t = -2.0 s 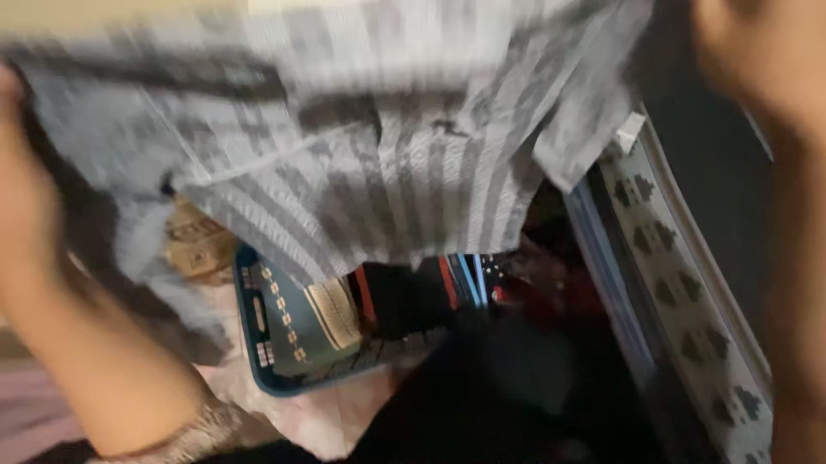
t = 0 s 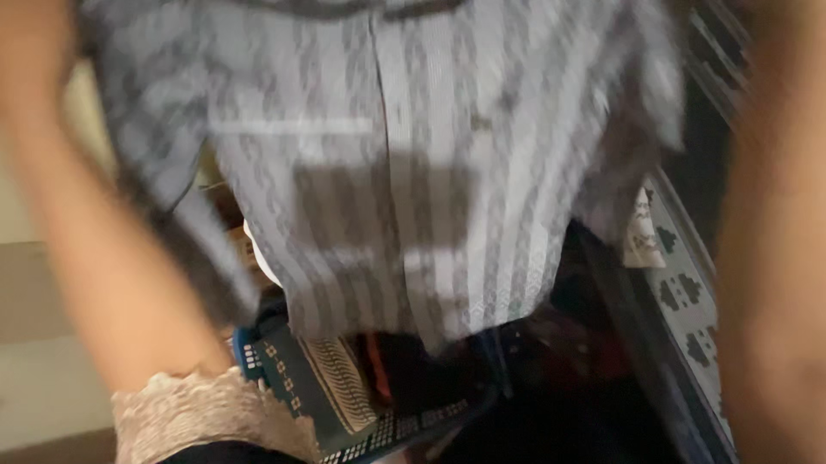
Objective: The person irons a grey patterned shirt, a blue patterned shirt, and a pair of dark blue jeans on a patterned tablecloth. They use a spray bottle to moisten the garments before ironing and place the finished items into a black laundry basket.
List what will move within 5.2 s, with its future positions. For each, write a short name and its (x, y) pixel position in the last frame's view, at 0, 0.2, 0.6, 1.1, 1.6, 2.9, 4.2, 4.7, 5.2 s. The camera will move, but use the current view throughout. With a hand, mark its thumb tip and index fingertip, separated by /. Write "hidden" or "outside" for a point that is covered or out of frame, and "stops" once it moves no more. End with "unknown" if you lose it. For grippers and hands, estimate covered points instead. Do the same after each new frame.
grey patterned shirt: (394, 161) (413, 140) (446, 139) outside stops
left hand: (99, 29)/(41, 14) (315, 25)/outside (375, 129)/(355, 103) (677, 324)/(684, 319) outside outside outside outside outside

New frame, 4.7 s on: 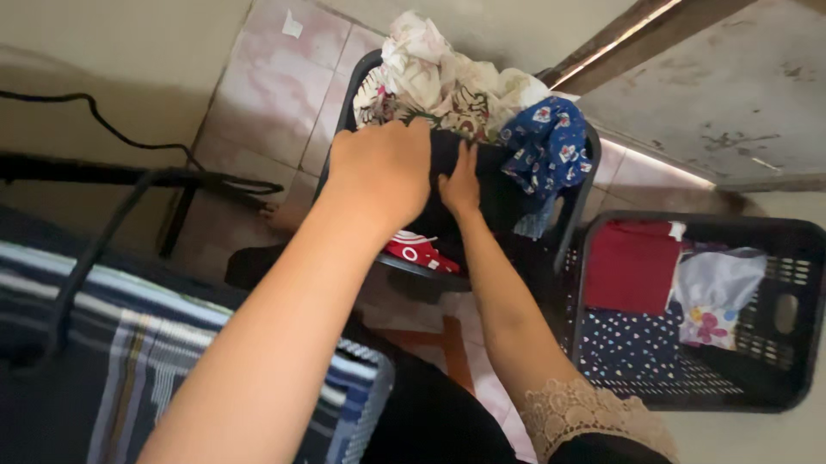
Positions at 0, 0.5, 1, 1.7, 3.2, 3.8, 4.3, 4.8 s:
blue cartoon-print shorts: (549, 148) (549, 148) (549, 148) (593, 184) outside outside outside outside
black garment: (484, 200) (483, 215) (467, 226) (467, 226) hidden hidden hidden hidden
left hand: (412, 165)/(413, 144) (422, 177)/(416, 148) (436, 175)/(420, 153) (433, 283)/(413, 194) outside outside outside unknown
right hand: (437, 176)/(463, 138) (433, 191)/(441, 176) (493, 191)/(501, 177) (650, 258)/(672, 201) outside outside unknown

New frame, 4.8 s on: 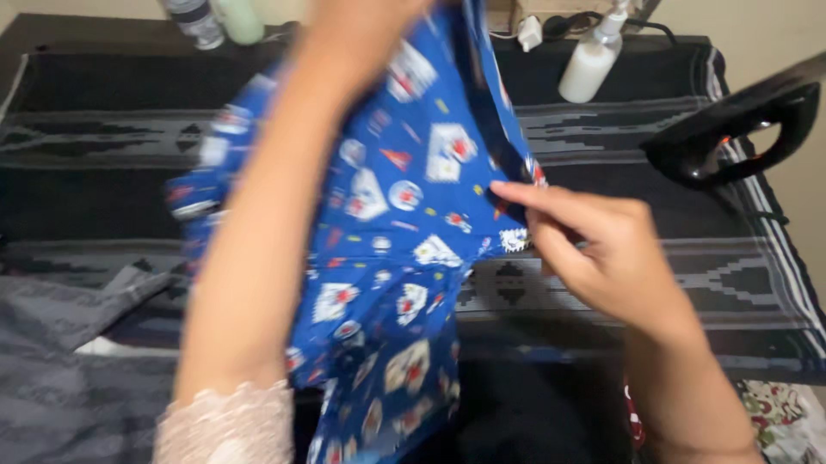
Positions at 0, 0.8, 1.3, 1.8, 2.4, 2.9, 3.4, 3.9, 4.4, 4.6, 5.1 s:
blue cartoon-print shorts: (381, 245) (433, 240) (433, 237) (422, 244) (425, 238) (425, 239) (427, 234) (424, 228) (426, 225) (424, 223) (419, 222)
black clothes iron: (733, 133) (733, 133) (693, 88) (466, 154) (543, 152) (471, 180) (460, 177) (530, 189) (441, 172) (435, 172) (507, 166)
right hand: (537, 222)/(504, 184) (490, 205)/(509, 162) (708, 123)/(728, 109) (442, 169)/(484, 145) (522, 158)/(571, 143) (457, 196)/(498, 181) (453, 198)/(499, 180) (523, 203)/(573, 183) (428, 194)/(470, 173) (423, 197)/(463, 174) (495, 175)/(535, 144)

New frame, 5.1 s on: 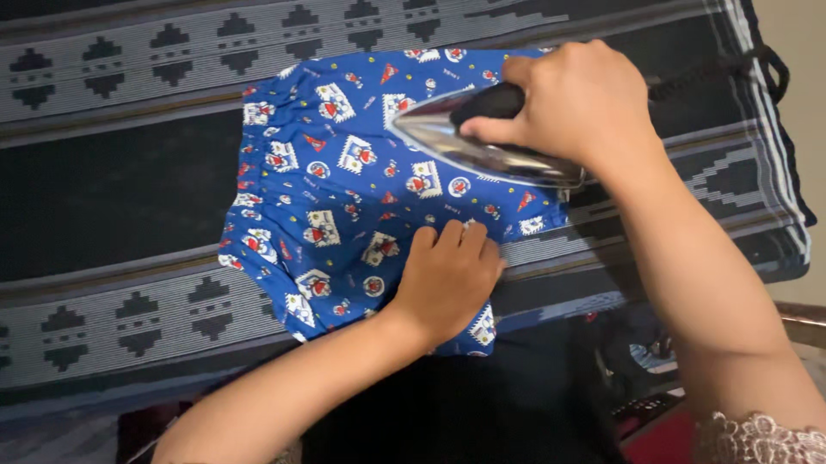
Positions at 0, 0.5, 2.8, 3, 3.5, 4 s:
blue cartoon-print shorts: (374, 200) (370, 219) (343, 74) (341, 91) (344, 97) (347, 97)
black clothes iron: (497, 133) (439, 165) (693, 42) stops
left hand: (490, 269)/(482, 256) (474, 268)/(475, 254) (194, 26)/outside (215, 101)/(170, 80) (225, 159)/(172, 84) (451, 122)/(447, 108)
right hand: (471, 129)/(523, 79) (412, 161)/(456, 114) outside (452, 141)/(505, 137) (479, 260)/(507, 243) (472, 262)/(483, 250)

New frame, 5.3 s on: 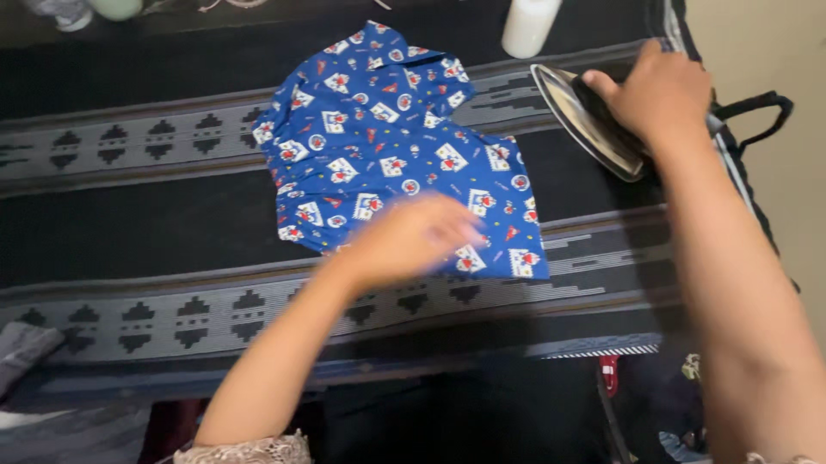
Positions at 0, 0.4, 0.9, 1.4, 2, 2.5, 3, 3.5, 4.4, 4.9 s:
white spray bottle: (530, 23) (530, 23) (530, 23) (530, 23) (530, 23) (530, 23) (530, 23) (530, 23) (530, 23) outside
black clothes iron: (609, 119) (482, 184) (451, 184) (454, 205) (524, 233) (389, 225) (537, 251) (405, 225) (697, 75) (698, 95)
left hand: (466, 241)/(470, 226) (307, 183)/(285, 199) (291, 177)/(274, 207) (303, 194)/(273, 175) (293, 222)/(268, 215) (276, 210)/(258, 219) (293, 218)/(280, 236) (254, 211)/(258, 226) (469, 166)/(454, 145) (563, 15)/outside
right hand: (593, 82)/(655, 66) (464, 181)/(511, 137) (425, 183)/(474, 146) (433, 204)/(483, 173) (492, 226)/(553, 203) (339, 222)/(387, 191) (509, 250)/(563, 216) (379, 236)/(420, 191) (795, 44)/(754, 69) outside/(809, 74)

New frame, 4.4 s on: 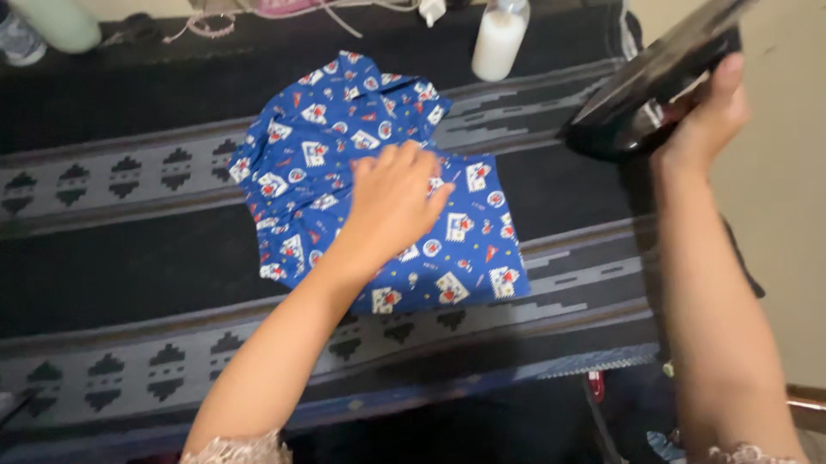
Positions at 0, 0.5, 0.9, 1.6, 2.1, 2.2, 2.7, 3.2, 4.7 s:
blue cartoon-print shorts: (368, 187) (368, 187) (368, 187) (368, 187) (368, 187) (368, 187) (367, 216) (351, 248) outside
white spray bottle: (499, 39) (506, 14) (510, 77) (547, 284) (464, 130) (493, 94) (496, 104) (496, 104) hidden
black clothes iron: (652, 93) (655, 110) (655, 110) (655, 110) (655, 110) (655, 110) (655, 110) (655, 110) hidden
left hand: (448, 192)/(432, 173) (525, 45)/(475, 6) (542, 122)/(476, 68) (289, 293)/(257, 260) (291, 307)/(270, 256) (291, 297)/(269, 244) (285, 265)/(286, 231) (266, 314)/(269, 280) unknown
right hand: (734, 64)/(701, 86) (775, 102)/(750, 88) (509, 182)/(634, 82) (507, 232)/(499, 237) (469, 71)/(483, 57) (505, 47)/(539, 25) (404, 310)/(410, 280) (330, 289)/(333, 274) outside

